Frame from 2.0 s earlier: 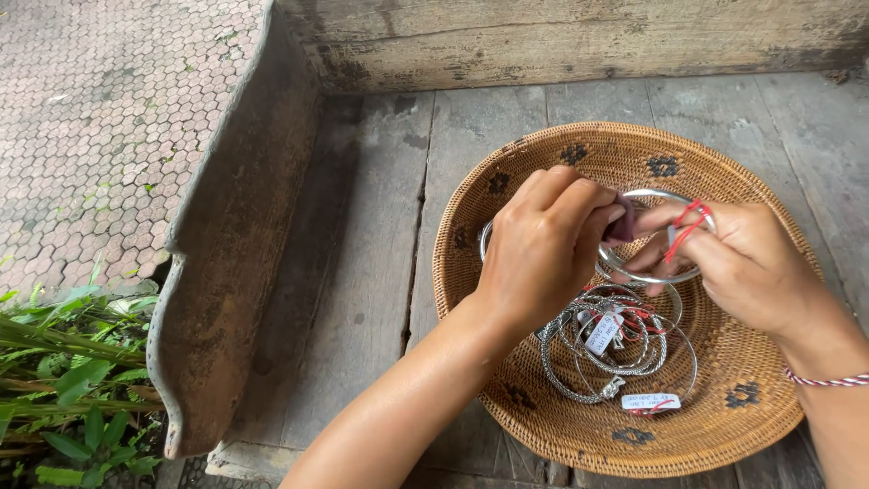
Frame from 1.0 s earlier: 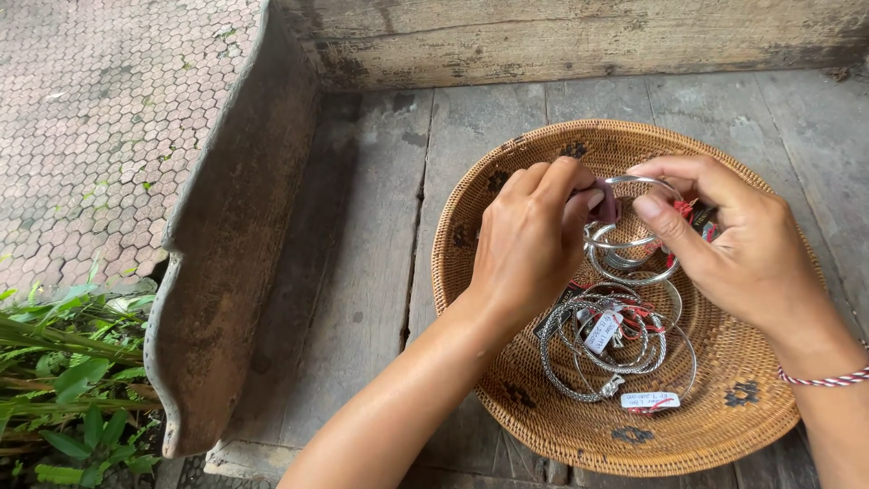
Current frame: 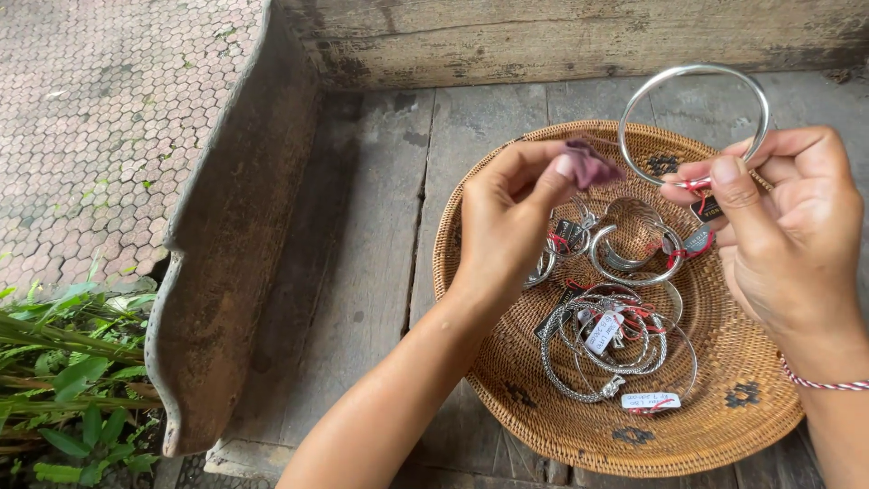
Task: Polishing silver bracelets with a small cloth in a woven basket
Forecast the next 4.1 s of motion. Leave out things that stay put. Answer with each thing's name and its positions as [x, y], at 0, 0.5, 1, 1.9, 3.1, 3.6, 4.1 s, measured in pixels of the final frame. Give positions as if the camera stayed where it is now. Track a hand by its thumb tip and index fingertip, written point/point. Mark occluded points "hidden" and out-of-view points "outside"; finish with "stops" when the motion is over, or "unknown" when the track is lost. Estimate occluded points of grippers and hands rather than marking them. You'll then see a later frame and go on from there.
small purple polishing cloth: [589, 166] [592, 191] [585, 200] [595, 208] [599, 245] [591, 208] [591, 207]
smooth silver bangle with red string: [694, 126] [638, 178] [618, 196] [646, 192] [681, 270] stops
braided silver cuff bracelet: hidden hidden hidden hidden [625, 259] [627, 223] [614, 221]
left hand: [576, 162]/[583, 155] [605, 192]/[602, 193] [574, 197]/[577, 170] [606, 197]/[611, 203] [576, 255]/[605, 250] [581, 200]/[603, 195] [562, 215]/[612, 172]
right hand: [721, 163]/[756, 155] [679, 185]/[659, 154] [646, 222]/[630, 180] [681, 184]/[658, 157] [631, 229]/[614, 202] [649, 215]/[620, 199] [637, 235]/[609, 244]

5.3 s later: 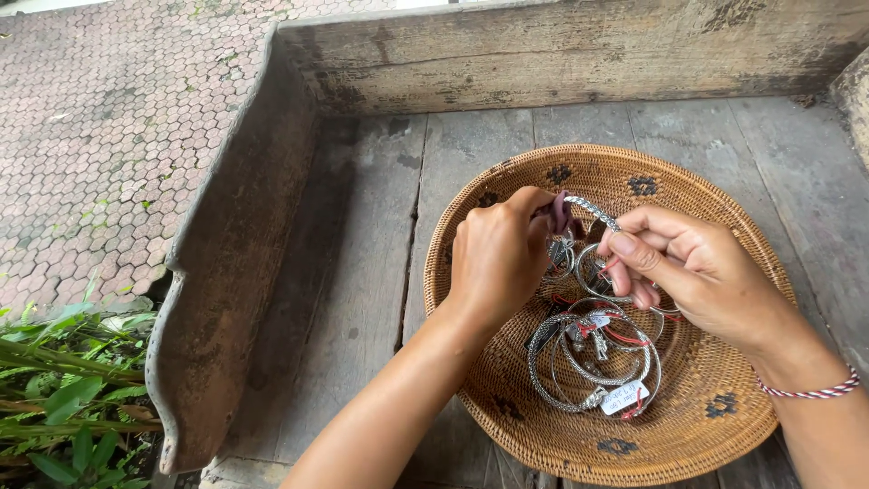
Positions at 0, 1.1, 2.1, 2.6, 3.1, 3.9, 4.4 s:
small purple polishing cloth: [558, 213] [590, 200] [577, 207] [547, 219] [554, 222] [577, 224] [573, 243]
braided silver cuff bracelet: [585, 223] [603, 238] [592, 238] [581, 230] [581, 230] [588, 239] [597, 258]
left hand: [538, 225]/[548, 212] [606, 250]/[602, 235] [578, 216]/[586, 208] [550, 221]/[568, 203] [564, 220]/[570, 206] [566, 215]/[586, 210] [572, 238]/[584, 230]
right hand: [612, 246]/[601, 261] [612, 244]/[610, 284] [612, 244]/[604, 274] [613, 249]/[606, 280] [610, 249]/[603, 283] [612, 251]/[606, 282] [600, 300]/[604, 263]

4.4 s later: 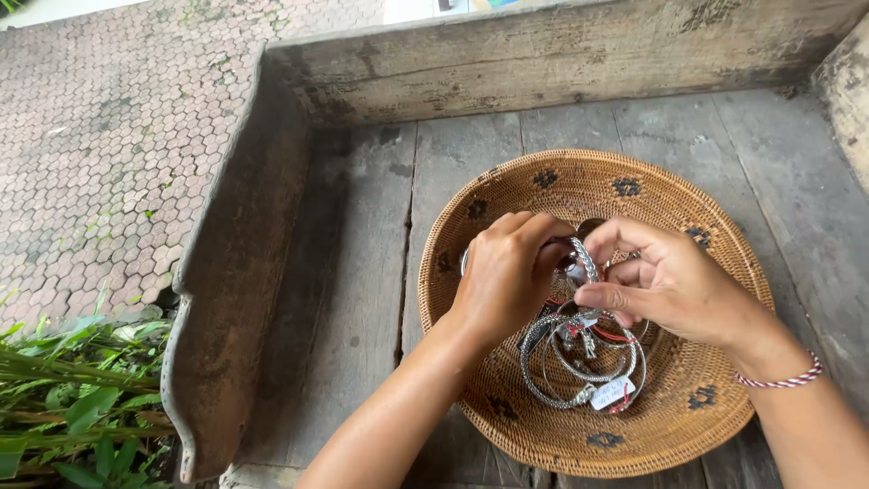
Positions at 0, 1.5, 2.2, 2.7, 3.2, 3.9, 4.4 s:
small purple polishing cloth: [558, 250] [560, 223] [577, 231] [577, 228] [565, 227] [577, 224] [567, 224]
braided silver cuff bracelet: [581, 264] [594, 270] [597, 255] [593, 255] [597, 240] [589, 246] [599, 240]
left hand: [556, 245]/[567, 237] [555, 214]/[564, 195] [601, 266]/[596, 216] [599, 271]/[592, 208] [578, 240]/[579, 218] [588, 256]/[592, 209] [580, 244]/[579, 203]
right hand: [585, 304]/[588, 267] [604, 256]/[594, 241] [604, 250]/[582, 228] [605, 243]/[607, 252] [608, 239]/[601, 238] [603, 245]/[617, 272] [606, 240]/[602, 249]

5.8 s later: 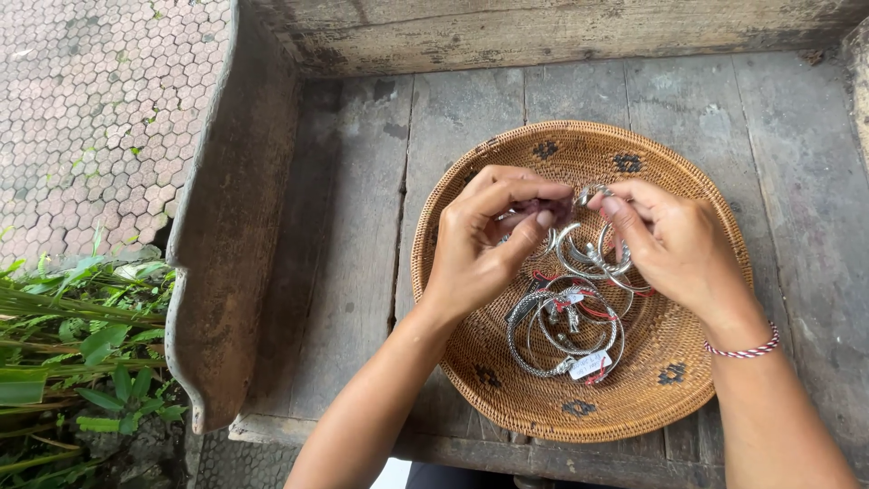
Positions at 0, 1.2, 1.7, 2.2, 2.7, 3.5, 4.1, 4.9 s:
small purple polishing cloth: [540, 211] [567, 269] [569, 273] [556, 264] [559, 267] [534, 209] [555, 232] [556, 240]
braided silver cuff bracelet: [600, 220] [592, 229] [594, 224] [595, 230] [590, 230] [581, 233] [581, 236] [583, 262]
left hand: [552, 214]/[564, 193] [596, 274]/[584, 261] [593, 264]/[587, 261] [599, 288]/[592, 267] [604, 284]/[586, 277] [561, 215]/[561, 189] [555, 235]/[575, 218] [568, 237]/[572, 222]
right hand: [609, 206]/[597, 202] [598, 214]/[592, 198] [603, 210]/[594, 199] [600, 214]/[596, 201] [591, 225]/[583, 211] [594, 222]/[585, 212] [589, 233]/[570, 224] [573, 254]/[577, 254]

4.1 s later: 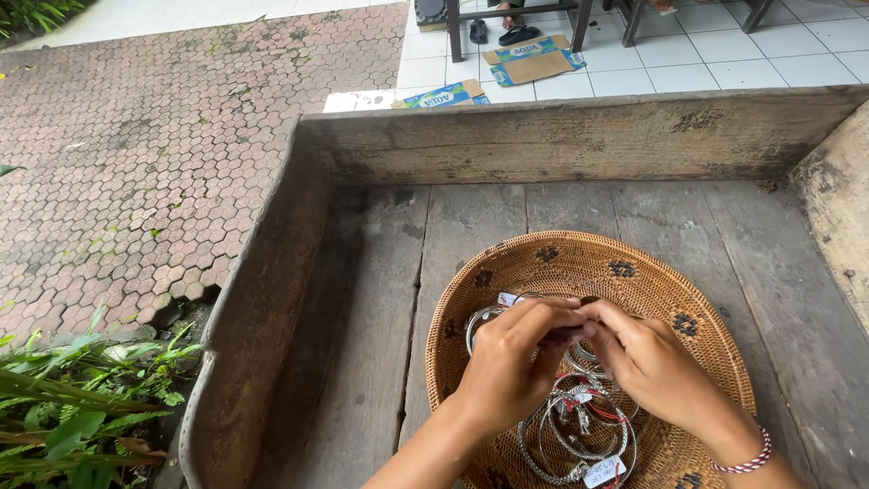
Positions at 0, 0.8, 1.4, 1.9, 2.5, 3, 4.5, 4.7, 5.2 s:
small purple polishing cloth: [562, 333] [563, 340] [568, 350] [568, 354] [571, 361] [569, 338] [588, 354] [585, 353] [579, 349]
braided silver cuff bracelet: [585, 337] [589, 362] [586, 365] [586, 367] [585, 366] [596, 353] [612, 383] [607, 387] [585, 353]
left hand: [562, 335]/[579, 321] [574, 338]/[577, 324] [570, 350]/[579, 337] [576, 352]/[576, 342] [575, 342]/[571, 352] [587, 347]/[586, 311] [585, 353]/[584, 345] [583, 352]/[573, 358] [554, 336]/[544, 337]
right hand: [592, 334]/[574, 324] [578, 353]/[583, 354] [579, 356]/[578, 352] [598, 366]/[581, 358] [593, 361]/[578, 357] [604, 336]/[583, 329] [596, 373]/[592, 370] [593, 382]/[607, 384] [589, 331]/[571, 341]

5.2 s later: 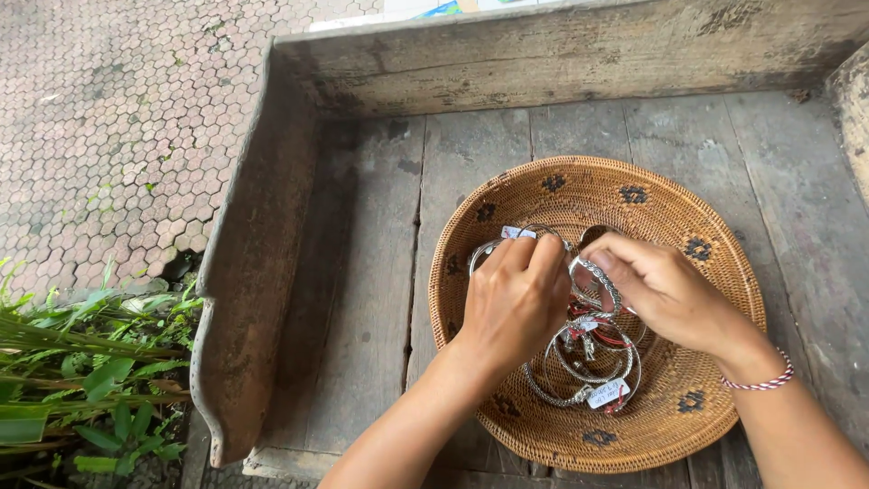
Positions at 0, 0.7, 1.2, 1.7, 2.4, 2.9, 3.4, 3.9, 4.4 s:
small purple polishing cloth: [586, 278] [578, 274] [565, 275] [557, 262] [583, 256] [587, 254] [589, 267] [585, 238] [594, 242]
braided silver cuff bracelet: [592, 283] [602, 277] [597, 281] [598, 277] [600, 271] [629, 263] [610, 256] [602, 252] [601, 234]
left hand: [560, 267]/[550, 268] [579, 278]/[567, 274] [584, 289]/[572, 275] [571, 270]/[568, 260] [581, 281]/[593, 273] [575, 279]/[592, 270] [580, 277]/[610, 257] [579, 252]/[592, 238] [575, 262]/[606, 251]
right hand: [597, 261]/[576, 271] [617, 264]/[587, 271] [606, 279]/[597, 272] [613, 281]/[592, 262] [608, 291]/[609, 192] [663, 276]/[583, 240] [587, 302]/[587, 234] [583, 299]/[573, 257] [596, 278]/[575, 261]

